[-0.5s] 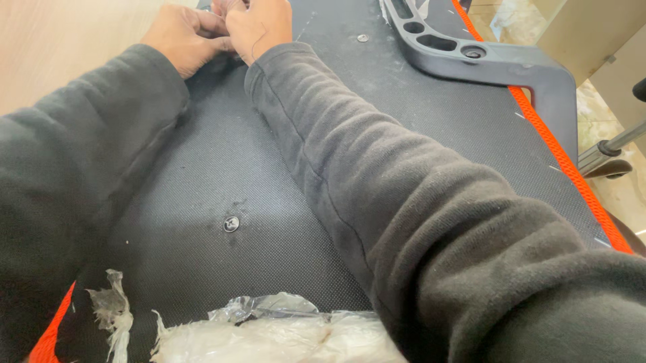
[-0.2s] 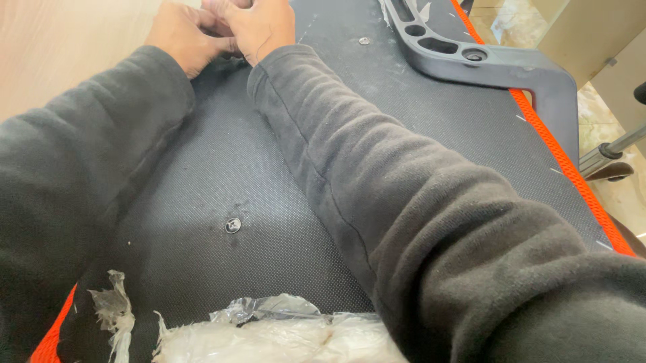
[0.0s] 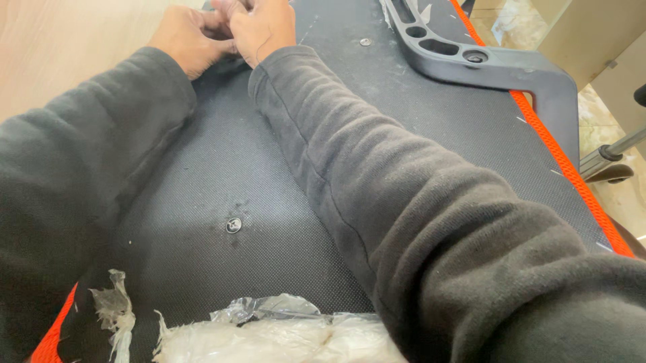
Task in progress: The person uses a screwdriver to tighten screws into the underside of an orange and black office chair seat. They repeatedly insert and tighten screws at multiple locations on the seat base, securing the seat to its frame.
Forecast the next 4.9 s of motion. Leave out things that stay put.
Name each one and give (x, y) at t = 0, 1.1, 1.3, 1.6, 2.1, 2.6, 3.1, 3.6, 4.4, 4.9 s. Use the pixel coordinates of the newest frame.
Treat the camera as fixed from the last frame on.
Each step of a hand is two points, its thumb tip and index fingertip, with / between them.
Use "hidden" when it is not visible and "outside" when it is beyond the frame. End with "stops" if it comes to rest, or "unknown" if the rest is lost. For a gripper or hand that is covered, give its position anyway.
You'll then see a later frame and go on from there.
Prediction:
screwdriver with red and black handle: hidden hidden hidden (233, 20) outside outside outside outside hidden hidden
left hand: (241, 49)/(238, 38) (244, 48)/(236, 34) (242, 41)/(240, 35) (242, 41)/(232, 36) (235, 30)/(230, 23) (241, 30)/(235, 25) (234, 25)/(229, 16) (243, 24)/(236, 19) (246, 38)/(237, 27) (242, 36)/(236, 30)
right hand: outside/(224, 6) outside/(227, 8) outside/(229, 2) outside outside outside outside outside outside outside

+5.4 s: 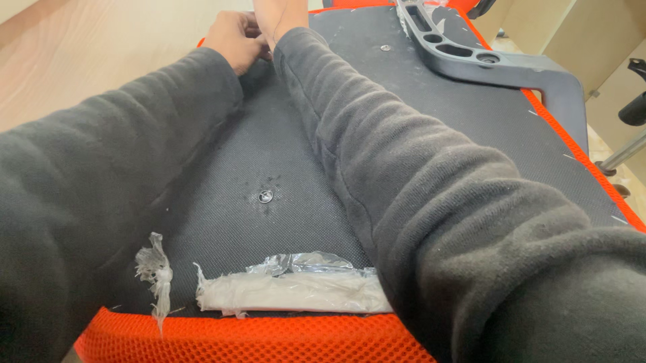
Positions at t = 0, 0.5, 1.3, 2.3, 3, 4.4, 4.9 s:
left hand: (276, 32)/(279, 27) (273, 31)/(264, 28) (263, 42)/(257, 35) (282, 13)/(286, 21) (375, 43)/(364, 40) (376, 43)/(366, 36) (378, 38)/(364, 34)
right hand: outside/(256, 6) outside/(262, 3) outside/(250, 4) outside outside outside outside/(370, 1)

